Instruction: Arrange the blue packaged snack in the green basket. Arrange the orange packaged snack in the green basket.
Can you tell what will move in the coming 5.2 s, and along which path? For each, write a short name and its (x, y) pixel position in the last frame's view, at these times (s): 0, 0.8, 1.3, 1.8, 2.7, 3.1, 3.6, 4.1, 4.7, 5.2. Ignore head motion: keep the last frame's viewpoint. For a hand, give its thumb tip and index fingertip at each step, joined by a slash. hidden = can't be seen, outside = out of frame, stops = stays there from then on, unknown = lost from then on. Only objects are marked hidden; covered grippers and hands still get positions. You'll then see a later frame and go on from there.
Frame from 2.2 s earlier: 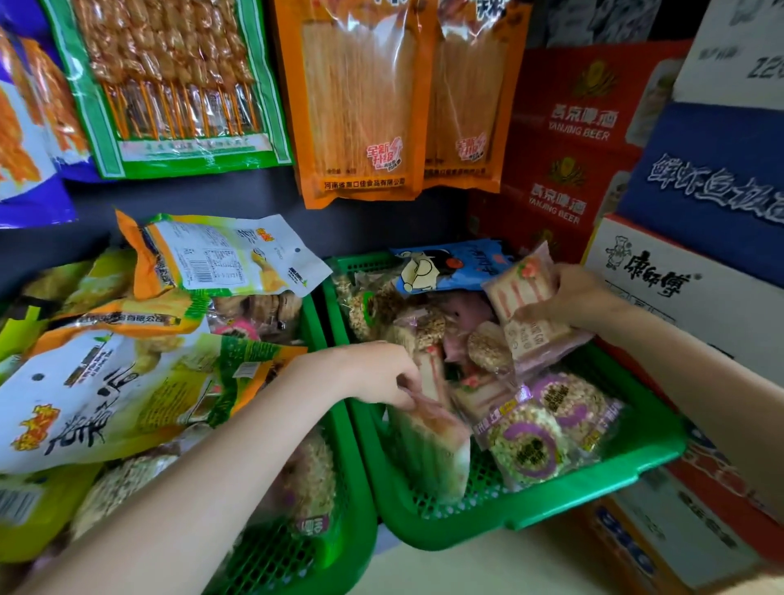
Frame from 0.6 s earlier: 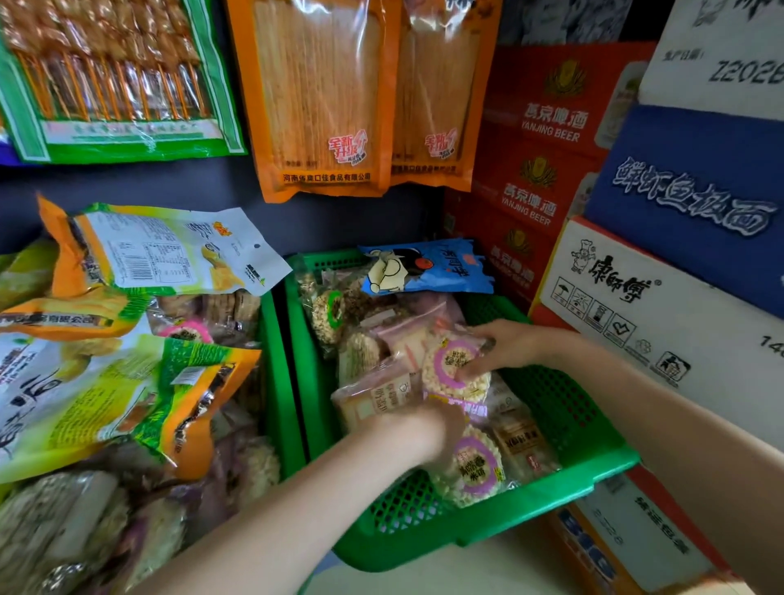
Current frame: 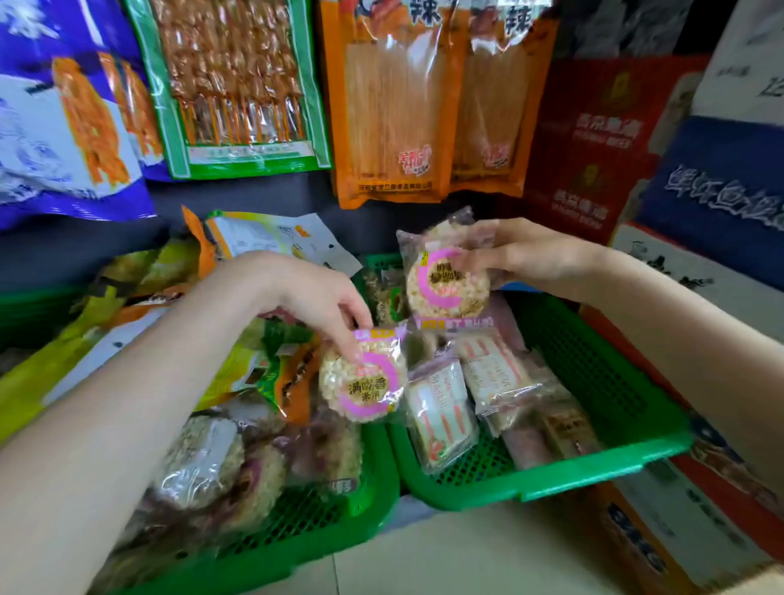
round rice cake with purple label: (364, 378) (255, 492) stops
round rice cake with purple label: (447, 282) (323, 434) stops
small brown biscuit packet: (570, 427) (570, 427) (494, 309) (327, 277) (340, 277) (332, 270) (325, 284) (226, 285) (131, 313) outside
bunch of wrapped round grain cakes: (416, 345) (416, 345) (415, 345) (415, 345) (413, 328) (425, 324) (413, 325) (307, 294) (291, 362) (291, 362)
left hand: (363, 378)/(365, 356) (368, 336)/(373, 332) (466, 342)/(456, 321) (341, 297)/(331, 292) (354, 296)/(344, 290) (345, 290)/(336, 283) (336, 305)/(325, 298) (236, 294)/(226, 289) (107, 316)/(135, 289) outside
right hand: (447, 264)/(434, 252) (497, 376)/(515, 377) (473, 285)/(494, 284) (416, 351)/(421, 318) (415, 338)/(427, 314) (452, 306)/(400, 294) (427, 341)/(394, 305) (320, 322)/(311, 255) (140, 342)/(139, 309) outside

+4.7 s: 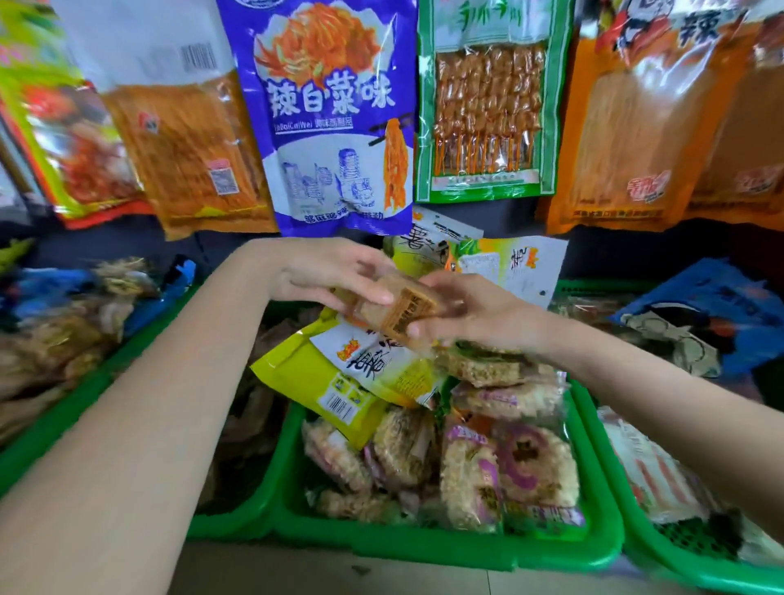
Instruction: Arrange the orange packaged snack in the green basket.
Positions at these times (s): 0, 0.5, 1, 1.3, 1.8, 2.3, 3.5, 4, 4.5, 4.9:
blue cartoon snack bag: (701, 321) (701, 321) (701, 321) (701, 321) (701, 321) (701, 321) (730, 310) (576, 246) (246, 346) (14, 353)
small brown biscuit packet: (402, 309) (242, 345) (254, 339) hidden hidden hidden hidden hidden hidden hidden
white, green and orange chip bag: (505, 267) (505, 267) (505, 267) (490, 299) (542, 291) (488, 291) (485, 284) (488, 292) stops
left hand: (395, 310)/(406, 291) (186, 333)/(193, 337) (213, 341)/(225, 346) (327, 301)/(342, 304) (553, 319)/(541, 253) (455, 279)/(445, 213) (554, 342)/(534, 337) (494, 212)/(514, 261) (234, 319)/(251, 314) (10, 361)/(9, 365)
right hand: (411, 333)/(408, 307) (228, 338)/(244, 323) (246, 301)/(236, 298) (467, 255)/(462, 262) (577, 231)/(561, 245) (557, 324)/(545, 312) (670, 360)/(665, 334) (610, 253)/(570, 243) (350, 349)/(332, 324) (149, 364)/(129, 328)

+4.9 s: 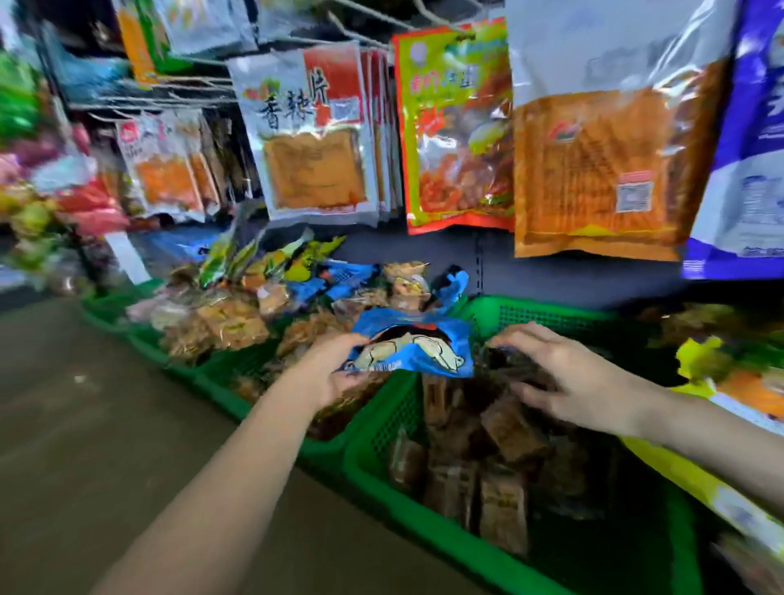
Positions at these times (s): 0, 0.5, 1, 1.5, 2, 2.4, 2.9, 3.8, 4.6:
blue cartoon snack bag: (408, 345) (347, 278) (399, 284) hidden hidden hidden hidden hidden hidden
left hand: (369, 344)/(371, 347) (356, 290)/(334, 282) (634, 319)/(645, 298) outside outside outside outside outside outside
right hand: (501, 384)/(479, 340) (483, 329)/(474, 308) outside outside outside outside outside outside outside

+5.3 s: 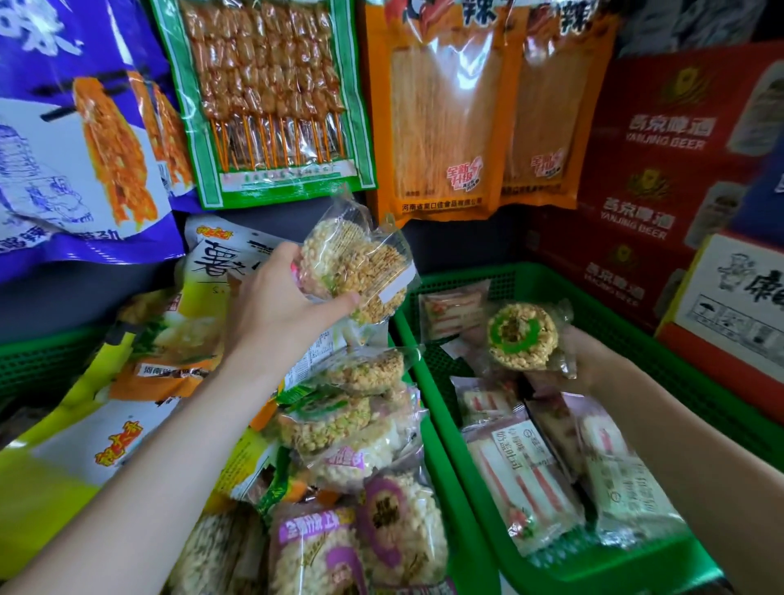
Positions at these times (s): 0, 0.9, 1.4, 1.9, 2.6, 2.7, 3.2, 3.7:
white, green and orange chip bag: (321, 350) (321, 350) (321, 350) (321, 350) (310, 307) (317, 311) (320, 213) (191, 349)
white, green and orange chip bag: (196, 313) (196, 313) (196, 313) (196, 313) (225, 322) (223, 321) (213, 338) (233, 332)
pair of wrapped round grain cakes: (355, 264) (389, 278) (335, 275) (178, 548) (153, 572) stops
round grain cake with green label: (522, 336) (506, 421) (485, 292) (334, 455) (324, 418) stops
round grain cake with white sticker: hidden (528, 467) (498, 241) (263, 474) (285, 550) stops
left hand: (363, 291)/(319, 275) (393, 305)/(353, 279) (337, 298)/(310, 277) (168, 490)/(183, 434) (197, 353)/(186, 311) (202, 350)/(184, 310) (174, 339)/(166, 333) (144, 369)/(158, 336)
right hand: (528, 329)/(508, 340) (506, 453)/(494, 424) (494, 223)/(500, 218) (234, 452)/(240, 393) (221, 343)/(259, 250) (248, 354)/(265, 271) (342, 210)/(342, 210) (195, 304)/(256, 298)

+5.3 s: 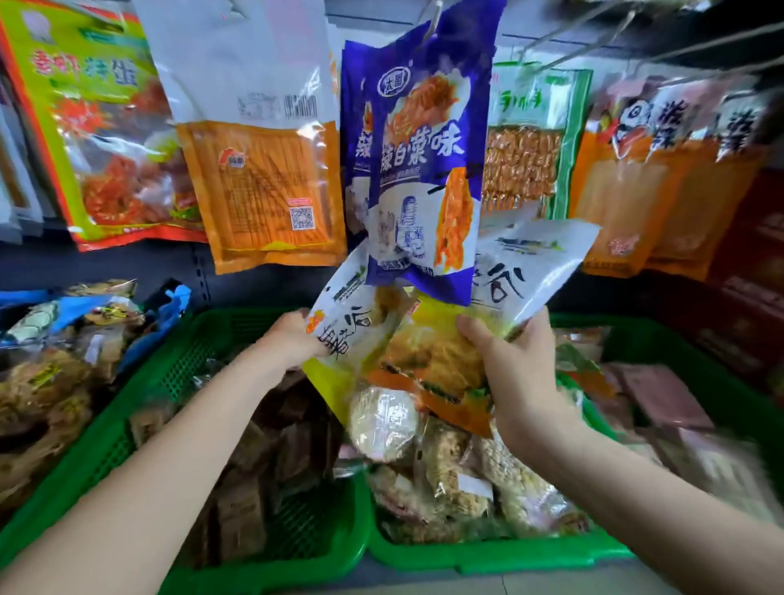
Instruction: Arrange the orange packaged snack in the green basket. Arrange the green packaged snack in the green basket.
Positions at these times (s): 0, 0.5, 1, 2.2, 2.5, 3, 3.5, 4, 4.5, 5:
white, green and orange chip bag: (514, 325) (627, 287) (268, 257) outside (11, 270) (11, 270) (11, 270) (11, 270) hidden hidden
white, green and orange chip bag: (472, 325) (468, 202) outside outside outside outside stops
white, green and orange chip bag: (355, 317) (364, 334) (143, 351) outside outside hidden hidden hidden hidden hidden
yellow-green snack bag: (331, 383) (316, 403) outside outside outside hidden hidden hidden hidden hidden
white, green and orange chip bag: hidden (419, 351) hidden hidden hidden (467, 362) (445, 317) (254, 355) (224, 353) (213, 362)
white, yellow and orange chip bag: hidden hidden hidden hidden (383, 308) (383, 308) (383, 308) (399, 309) (266, 352) (286, 351)
left hand: (332, 351)/(331, 333) (316, 343)/(319, 323) (65, 336)/(74, 323) outside outside (342, 356)/(351, 331) (393, 323)/(397, 326) (256, 352)/(230, 341) (211, 352)/(197, 338) (367, 379)/(375, 352)
right hand: (459, 317)/(487, 290) (446, 304)/(481, 239) outside outside/(25, 305) (74, 357)/(100, 331) (415, 314)/(421, 304) (454, 283)/(478, 245) (395, 332)/(398, 307) (315, 341)/(305, 332) (430, 352)/(430, 326)

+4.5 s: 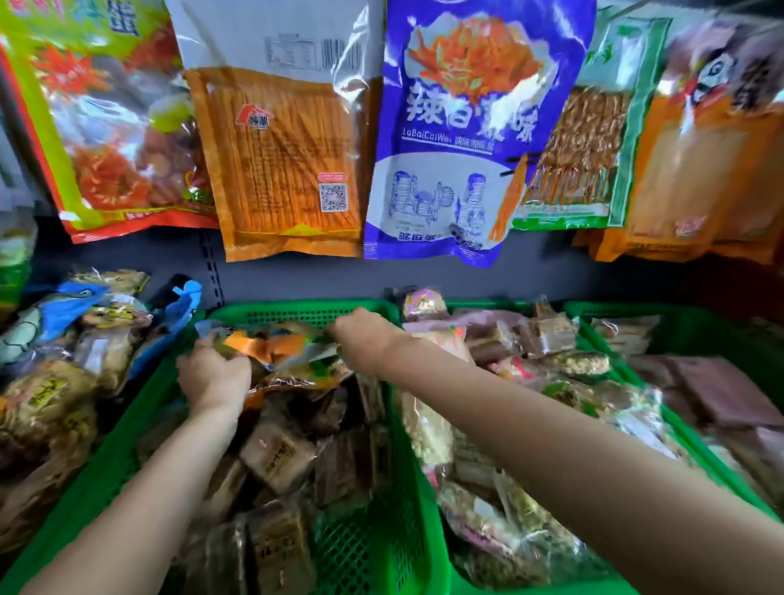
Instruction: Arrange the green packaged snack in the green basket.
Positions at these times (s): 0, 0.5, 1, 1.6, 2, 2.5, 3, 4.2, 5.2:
white, yellow and orange chip bag: (304, 356) (331, 355) stops
small brown biscuit packet: (490, 337) (483, 336) (477, 323) (379, 407) (264, 487) hidden hidden hidden hidden
small brown biscuit packet: hidden hidden hidden (495, 320) (338, 470) (336, 472) (336, 472) hidden hidden
small brown biscuit packet: (549, 331) (549, 331) (549, 331) (549, 331) (549, 331) (552, 325) (552, 321) (341, 457) hidden
wrapped pink-striped sandwich cake: (441, 341) (441, 341) (441, 341) (441, 341) (441, 341) (441, 341) (441, 341) (441, 341) (685, 330)
left hand: (231, 356)/(214, 340) (419, 384)/(424, 352) (472, 337)/(456, 296) (371, 412)/(384, 387) (270, 454)/(292, 421) (426, 376)/(435, 365) (422, 365)/(438, 354) (378, 383)/(387, 366) (473, 369)/(487, 357)
right hand: (353, 340)/(338, 330) (476, 349)/(472, 320) (480, 287)/(482, 291) (484, 358)/(490, 318) (364, 454)/(334, 431) (537, 344)/(530, 316) (538, 343)/(528, 309) (478, 371)/(463, 357) (741, 324)/(727, 314)

